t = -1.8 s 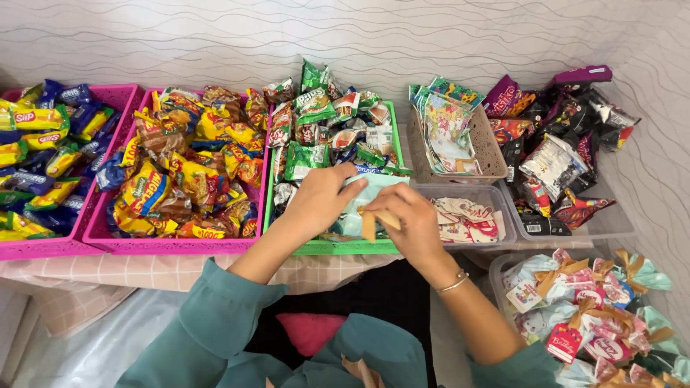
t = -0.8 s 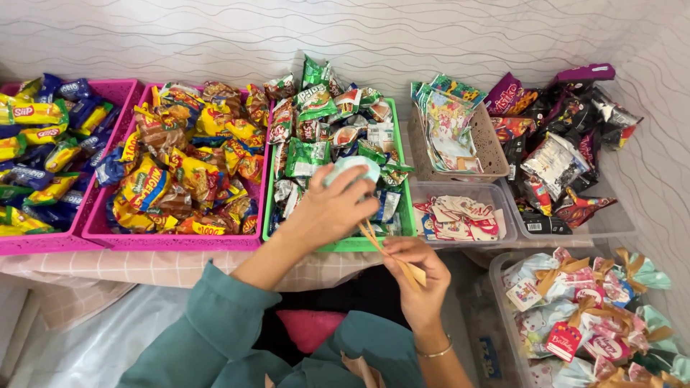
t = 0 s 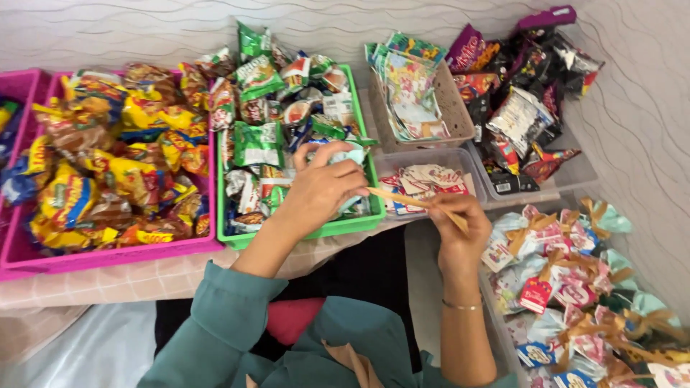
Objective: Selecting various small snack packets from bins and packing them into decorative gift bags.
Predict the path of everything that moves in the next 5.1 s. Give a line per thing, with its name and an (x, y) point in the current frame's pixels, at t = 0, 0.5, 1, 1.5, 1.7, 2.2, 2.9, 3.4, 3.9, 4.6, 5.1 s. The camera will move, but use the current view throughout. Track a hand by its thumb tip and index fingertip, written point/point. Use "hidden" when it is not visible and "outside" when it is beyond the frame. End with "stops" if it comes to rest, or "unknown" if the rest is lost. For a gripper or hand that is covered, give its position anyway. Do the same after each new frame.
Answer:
blue gift tag: hidden hidden hidden hidden hidden (419, 179) (414, 176) (375, 202) (358, 216) hidden hidden
left hand: (370, 197)/(359, 188) (360, 183)/(349, 184) (363, 187)/(352, 188) (361, 187)/(355, 185) (346, 188)/(350, 187) (343, 197)/(347, 194) (344, 200)/(348, 197) (348, 202)/(348, 202) (353, 202)/(351, 204) (349, 205)/(345, 213) (364, 201)/(357, 200)
right hand: (429, 206)/(439, 210) (420, 187)/(420, 183) (388, 181)/(390, 179) (433, 168)/(436, 163) (439, 166)/(440, 157) (422, 176)/(420, 167) (423, 174)/(429, 160) (380, 194)/(383, 179) (359, 208)/(370, 185) (373, 199)/(370, 188) (374, 198)/(374, 192)

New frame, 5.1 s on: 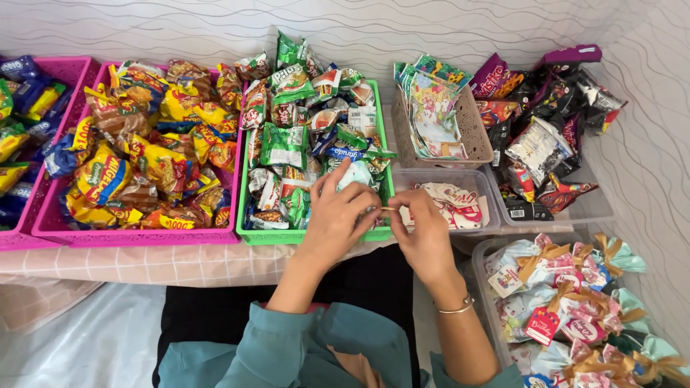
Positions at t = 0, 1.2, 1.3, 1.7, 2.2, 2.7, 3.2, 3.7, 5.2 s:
mint-green giraffe gift bag with gold ribbon: (356, 181) (346, 173) (345, 175) (348, 183) (344, 194) (339, 196) (336, 200) (331, 199) (330, 186)
blue gift tag: hidden hidden hidden (373, 221) (371, 226) (367, 228) (355, 231) (341, 238) (339, 236)
left hand: (382, 211)/(376, 210) (364, 195)/(372, 187) (361, 198)/(369, 188) (351, 203)/(363, 210) (305, 226)/(339, 234) (362, 239)/(359, 232) (343, 246)/(341, 239) (337, 229)/(335, 226) (344, 214)/(339, 200)
right hand: (392, 209)/(393, 203) (361, 214)/(367, 210) (361, 215)/(365, 214) (383, 197)/(384, 196) (379, 196)/(380, 197) (372, 201)/(372, 202) (368, 203)/(362, 202) (359, 223)/(360, 228) (342, 213)/(345, 209)

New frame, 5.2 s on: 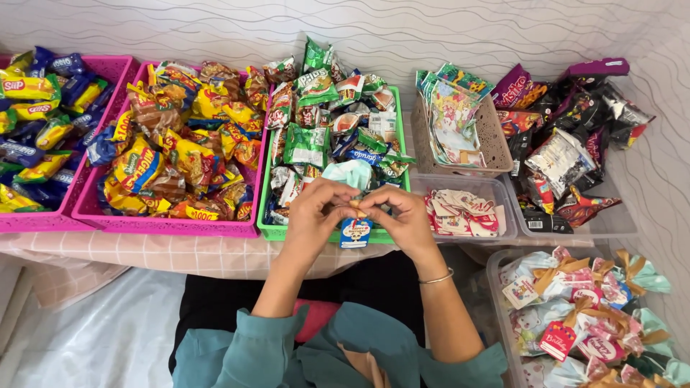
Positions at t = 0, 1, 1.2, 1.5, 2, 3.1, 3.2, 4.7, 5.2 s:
mint-green giraffe gift bag with gold ribbon: (349, 183) (345, 187) (346, 186) (348, 184) (351, 184) (349, 189) (345, 187) outside outside
blue gift tag: (356, 232) (357, 233) (357, 235) (359, 234) (360, 237) (358, 230) (360, 230) outside outside
left hand: (362, 211)/(357, 197) (359, 217)/(354, 221) (355, 210)/(350, 221) (354, 204)/(342, 209) (356, 203)/(348, 205) (336, 193)/(336, 197) (334, 193)/(332, 196) (354, 199)/(349, 198) (353, 202)/(353, 197)
right hand: (359, 210)/(363, 206) (358, 204)/(357, 204) (358, 214)/(363, 201) (358, 212)/(369, 210) (363, 207)/(356, 212) (367, 217)/(374, 214) (363, 228)/(375, 189) outside outside

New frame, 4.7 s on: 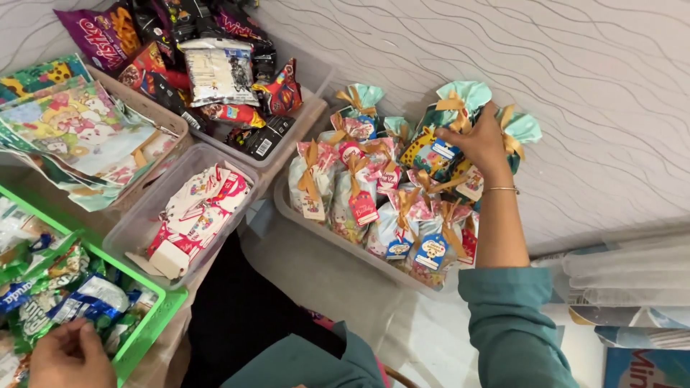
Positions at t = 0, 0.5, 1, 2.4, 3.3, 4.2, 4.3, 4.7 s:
pastel floral gift bag with gold ribbon: (81, 135) (81, 135) (81, 135) (73, 255) (80, 273) (95, 155) (107, 158) (123, 183)
purple and black Twistko snack packet: hidden hidden hidden hidden hidden (162, 82) (163, 85) (112, 44)
left hand: (88, 322)/(83, 325) (92, 324)/(87, 320) (99, 320)/(95, 319) (75, 340)/(30, 343) (117, 277)/(107, 267) (36, 154)/(39, 112) (46, 164)/(52, 126) (82, 178)/(89, 161)
right hand: (437, 129)/(475, 98) (449, 97)/(490, 67) (152, 135)/(147, 128) (120, 262)/(110, 242) (154, 270)/(128, 261) (174, 102)/(169, 70) (174, 105)/(167, 71) (159, 66)/(152, 39)

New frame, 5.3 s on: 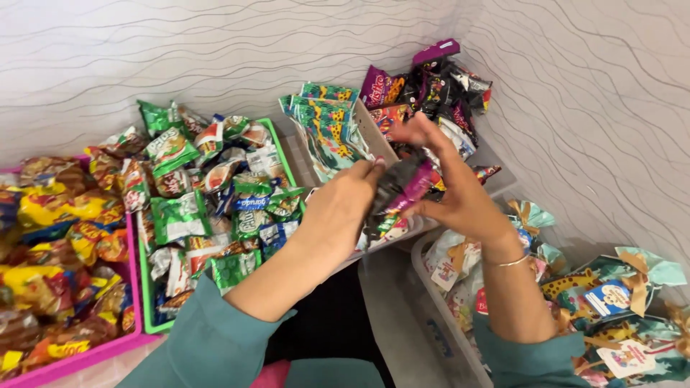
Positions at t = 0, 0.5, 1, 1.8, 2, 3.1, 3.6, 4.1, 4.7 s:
pastel floral gift bag with gold ribbon: (350, 210) (355, 230) (318, 222) (337, 133) (345, 156) (295, 226) (305, 226) (307, 209) (221, 215)
purple and black Twistko snack packet: (404, 185) (446, 198) (374, 219) (382, 230) (382, 229) (342, 217) (334, 221) (317, 208) (218, 221)
left hand: (366, 193)/(380, 175) (326, 213)/(342, 204) (322, 207)/(339, 196) (340, 219)/(343, 211) (329, 232)/(338, 217) (301, 208)/(308, 198) (310, 214)/(326, 196) (285, 207)/(290, 205) (199, 215)/(206, 205)
right hand: (394, 214)/(413, 118) (442, 204)/(489, 188) (372, 240)/(393, 214) (364, 222)/(383, 198) (365, 215)/(385, 190) (342, 231)/(359, 212) (337, 231)/(341, 222) (329, 207)/(329, 212) (242, 192)/(226, 204)

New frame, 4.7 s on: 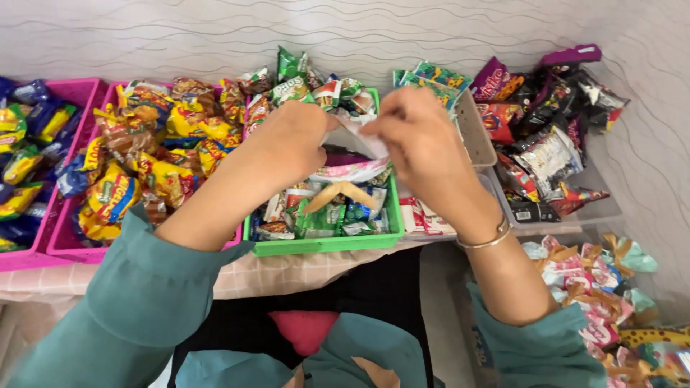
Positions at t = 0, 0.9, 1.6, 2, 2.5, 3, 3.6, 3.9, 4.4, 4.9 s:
pastel floral gift bag with gold ribbon: (349, 156) (295, 161) (303, 191) (297, 205) (280, 196) (164, 160) (78, 207) (70, 218) (108, 221) (92, 247)
purple and black Twistko snack packet: (345, 161) (291, 171) (300, 189) hidden hidden hidden (96, 205) (89, 212) (112, 224) hidden
green Pilus snack packet: hidden (369, 163) (352, 165) (306, 186) (275, 189) (183, 197) (61, 209) (54, 216) (85, 226) hidden
yellow Migelas snack packet: (172, 181) (172, 181) (172, 181) (172, 181) (172, 181) (177, 174) (181, 167) (183, 164) (97, 150) (43, 235)
left hand: (326, 153)/(330, 147) (263, 159)/(282, 137) (277, 194)/(291, 167) (284, 204)/(301, 167) (271, 205)/(290, 161) (157, 174)/(173, 119) (50, 233)/(60, 174) (46, 243)/(51, 183) (75, 240)/(84, 185) (61, 247)/(86, 200)
right hand: (381, 138)/(365, 145) (389, 169)/(367, 159) (364, 175)/(375, 142) (333, 187)/(323, 188) (289, 192)/(288, 192) (181, 159)/(183, 164) (177, 177)/(168, 165) (195, 175)/(199, 164) (132, 166)/(156, 114) (110, 221)/(81, 215)

